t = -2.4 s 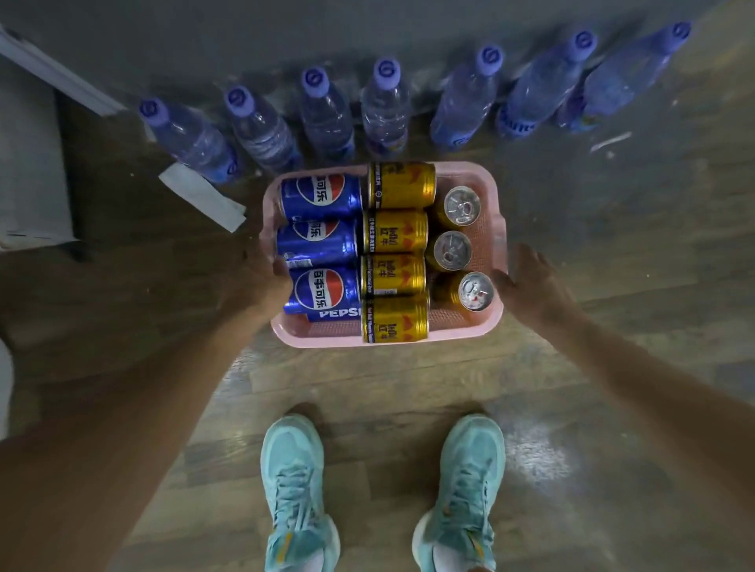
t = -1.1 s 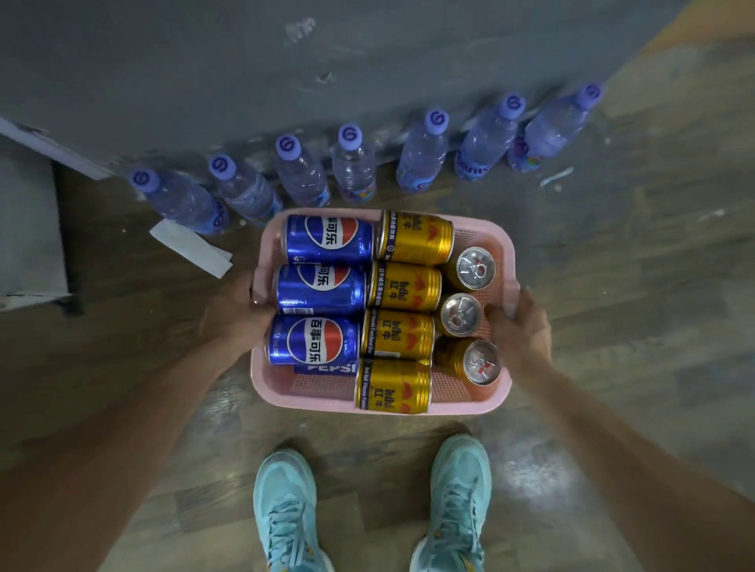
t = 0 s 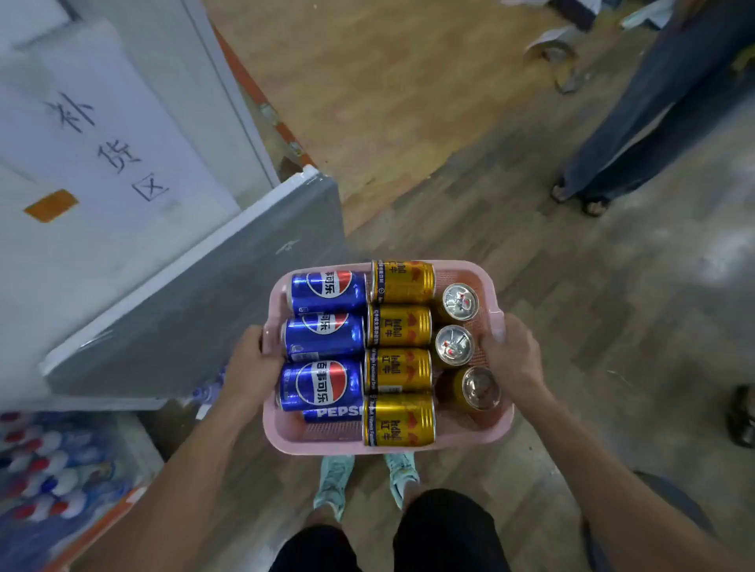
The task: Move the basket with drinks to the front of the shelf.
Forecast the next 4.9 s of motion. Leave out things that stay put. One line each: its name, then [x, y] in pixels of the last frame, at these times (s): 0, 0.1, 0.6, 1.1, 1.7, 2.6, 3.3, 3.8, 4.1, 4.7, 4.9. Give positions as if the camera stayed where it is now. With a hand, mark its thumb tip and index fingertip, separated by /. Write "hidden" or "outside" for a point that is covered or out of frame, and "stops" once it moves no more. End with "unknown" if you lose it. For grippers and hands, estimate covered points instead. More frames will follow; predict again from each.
pink plastic basket: [387, 357] [397, 367] [461, 473] outside outside hidden hidden hidden hidden hidden hidden
left hand: [288, 335]/[281, 346] [293, 333]/[286, 344] [372, 361]/[377, 350] outside outside unknown
right hand: [484, 325]/[486, 330] [503, 341]/[505, 347] [595, 567]/[604, 554] outside unknown

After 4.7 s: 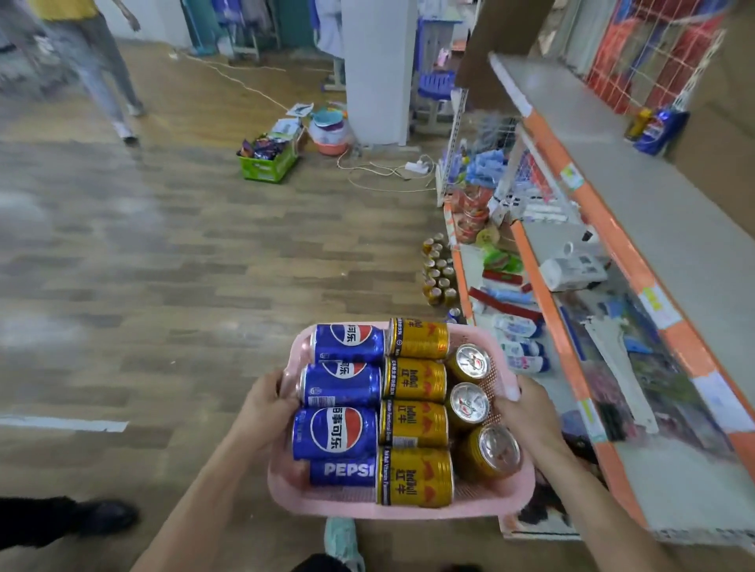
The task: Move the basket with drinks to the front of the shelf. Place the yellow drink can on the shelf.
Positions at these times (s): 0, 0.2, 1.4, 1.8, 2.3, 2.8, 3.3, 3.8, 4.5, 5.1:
pink plastic basket: [401, 419] [388, 364] [381, 184] [393, 165] [406, 158] [397, 175] [395, 220] [412, 235] [417, 241] [417, 241]
yellow drink can: [418, 339] [418, 339] [418, 339] [418, 339] [418, 339] [418, 339] [418, 339] [418, 339] [418, 339] [432, 216]
yellow drink can: [468, 364] [468, 364] [468, 364] [468, 364] [468, 364] [468, 364] [468, 364] [468, 364] [468, 364] [429, 229]
left hand: [290, 402]/[293, 389] [287, 319]/[289, 311] [334, 118]/[335, 120] [360, 102]/[363, 99] [393, 97]/[394, 98] [405, 123]/[404, 123] [405, 177]/[400, 178] [417, 197]/[414, 195] [419, 197]/[424, 196] [428, 217]/[439, 218]
right hand: [497, 400]/[494, 397] [468, 333]/[464, 331] [422, 144]/[422, 141] [430, 128]/[431, 126] [436, 126]/[439, 126] [419, 148]/[423, 153] [407, 211]/[407, 207] [418, 227]/[417, 224] [420, 223]/[427, 223] [425, 232]/[436, 227]

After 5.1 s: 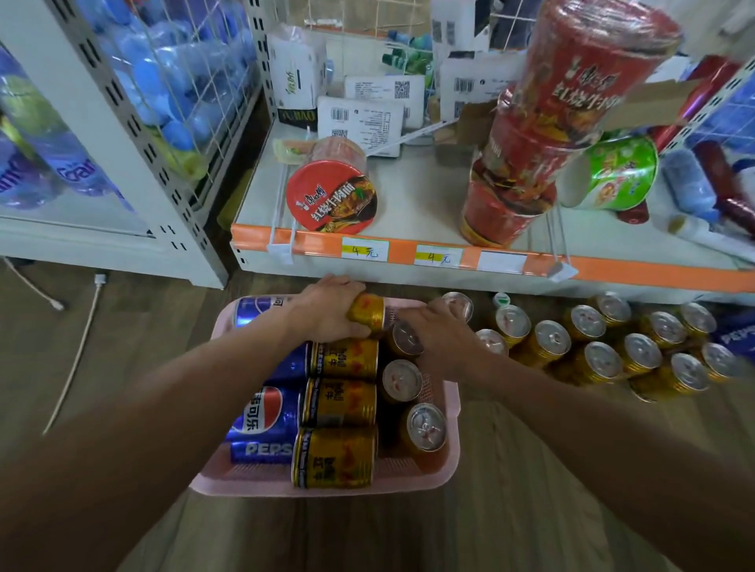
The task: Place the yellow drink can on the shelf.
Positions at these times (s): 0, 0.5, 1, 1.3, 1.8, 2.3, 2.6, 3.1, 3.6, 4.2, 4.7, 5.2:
yellow drink can: [357, 311] [352, 289] [361, 291] [379, 279] hidden hidden hidden hidden hidden hidden hidden hidden
yellow drink can: [403, 337] [414, 299] [424, 302] [463, 309] hidden hidden hidden hidden hidden hidden hidden outside
left hand: [372, 330]/[368, 289] [382, 285]/[358, 262] [389, 267]/[371, 267] [429, 217]/[369, 238] unknown
right hand: [417, 357]/[400, 310] [415, 305]/[425, 277] [412, 288]/[406, 279] [471, 248]/[467, 243] unknown

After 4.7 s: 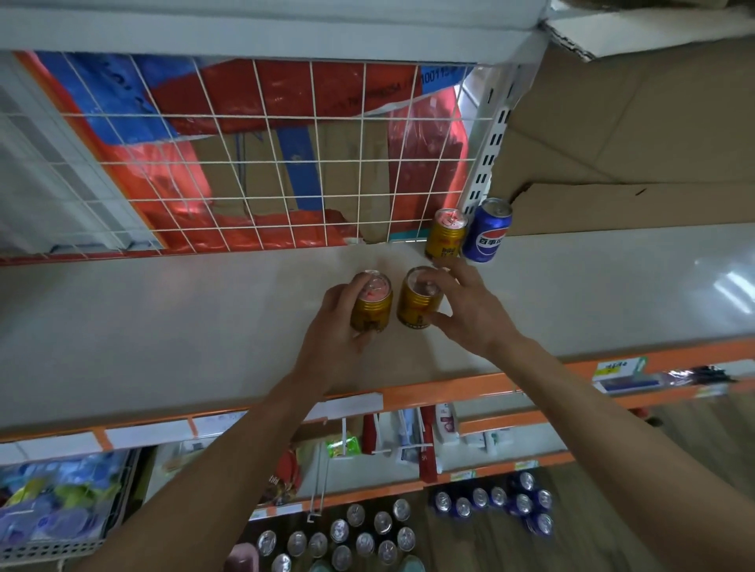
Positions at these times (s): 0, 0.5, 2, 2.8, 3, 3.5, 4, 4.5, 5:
yellow drink can: [370, 302] [380, 277] [378, 239] stops
yellow drink can: [419, 298] [414, 275] [410, 238] stops
left hand: [373, 334]/[367, 276] [381, 299]/[377, 248] [372, 268]/[367, 215] [213, 464]/[193, 411] outside/[97, 520] outside outside outside/[208, 571] outside/[204, 569]
right hand: [432, 318]/[425, 277] [428, 292]/[420, 258] [418, 265]/[413, 215] [290, 431]/[279, 382] [227, 505]/[211, 449] outside outside outside outside

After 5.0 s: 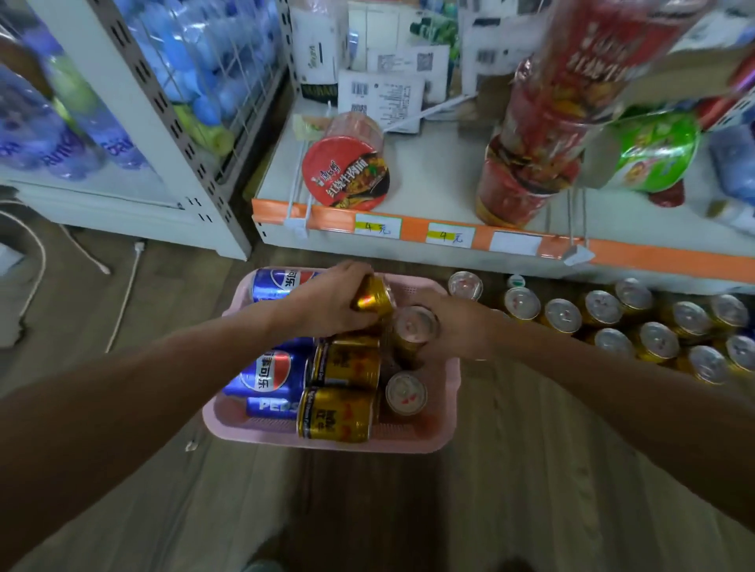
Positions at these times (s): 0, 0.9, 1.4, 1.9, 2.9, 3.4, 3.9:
yellow drink can: [368, 297] [393, 243] hidden hidden hidden hidden hidden
yellow drink can: [414, 331] [496, 251] hidden hidden hidden hidden hidden
left hand: [376, 317]/[374, 272] [426, 195]/[412, 213] unknown
right hand: [416, 356]/[401, 308] [478, 220]/[463, 223] unknown

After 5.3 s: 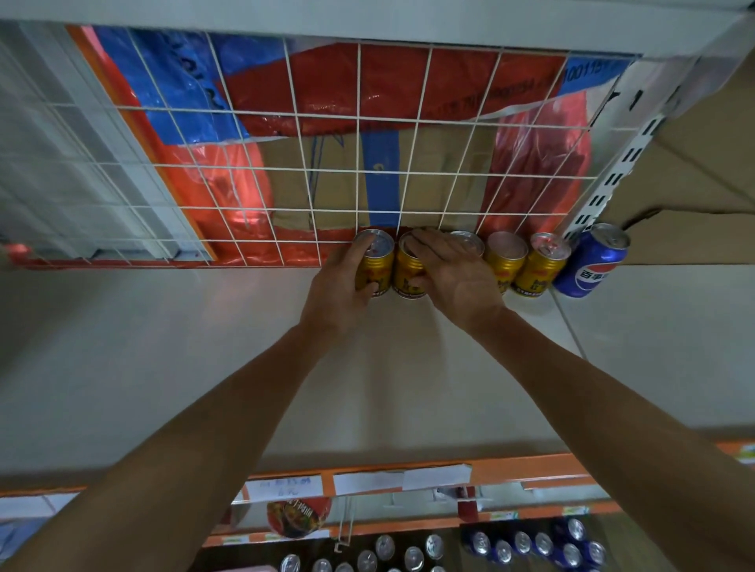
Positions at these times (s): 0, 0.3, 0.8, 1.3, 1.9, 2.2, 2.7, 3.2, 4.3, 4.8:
left hand: [373, 289]/[369, 234] [374, 289]/[370, 234] [362, 299]/[358, 233] [296, 456]/[285, 385] outside outside outside outside outside outside
right hand: [420, 282]/[416, 240] [420, 279]/[415, 238] [423, 297]/[414, 240] [362, 437]/[357, 369] outside outside outside outside outside outside

